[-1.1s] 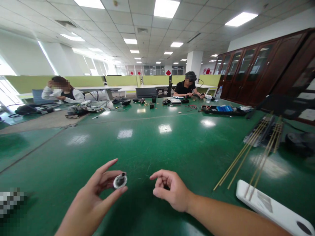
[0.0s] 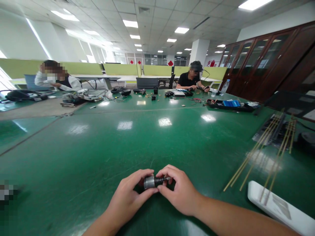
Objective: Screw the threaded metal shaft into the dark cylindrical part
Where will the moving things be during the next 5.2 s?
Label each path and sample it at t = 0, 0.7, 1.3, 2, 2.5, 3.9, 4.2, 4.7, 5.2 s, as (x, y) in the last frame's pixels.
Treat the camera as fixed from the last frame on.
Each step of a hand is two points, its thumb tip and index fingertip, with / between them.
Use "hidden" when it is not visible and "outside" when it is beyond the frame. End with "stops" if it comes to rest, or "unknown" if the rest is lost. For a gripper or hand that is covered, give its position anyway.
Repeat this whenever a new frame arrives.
right hand: (162, 187)/(157, 180) (160, 187)/(156, 183) (159, 187)/(156, 184) (160, 187)/(157, 184) (160, 187)/(157, 185) (159, 186)/(158, 184) (159, 185)/(158, 184) (160, 183)/(160, 183) (161, 181)/(161, 181)

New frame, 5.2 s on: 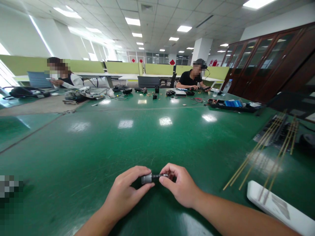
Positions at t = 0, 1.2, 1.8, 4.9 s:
gray metal cylinder with shaft: (148, 178) (146, 175) (138, 165) hidden
small metal coil spring: (164, 176) (166, 172) (167, 165) hidden
left hand: (150, 183)/(151, 172) (148, 181)/(147, 170) (142, 169)/(138, 160) unknown
right hand: (162, 178)/(161, 178) (162, 174)/(163, 174) (169, 161)/(167, 169) (169, 197)/(154, 200)

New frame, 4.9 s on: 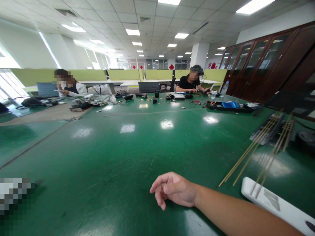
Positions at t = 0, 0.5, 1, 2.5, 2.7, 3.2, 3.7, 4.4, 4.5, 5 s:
right hand: (165, 189)/(152, 193) (163, 191)/(152, 193) (160, 185)/(158, 179) (158, 181)/(156, 178) stops

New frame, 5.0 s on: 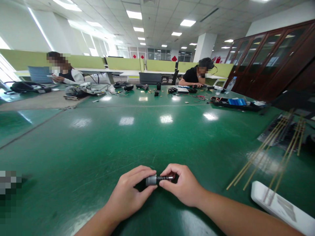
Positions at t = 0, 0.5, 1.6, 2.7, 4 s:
gray metal cylinder with shaft: (153, 180) (152, 179) (150, 177) (148, 176) (147, 175)
small metal coil spring: (163, 178) (163, 177) (166, 175) (167, 174) (169, 173)
left hand: (153, 184)/(157, 174) (153, 183)/(156, 172) (151, 182)/(153, 170) (149, 181)/(151, 170) (148, 180)/(149, 169)
right hand: (162, 183)/(162, 180) (163, 181)/(163, 179) (164, 179)/(164, 177) (165, 178)/(166, 176) (166, 177)/(168, 175)

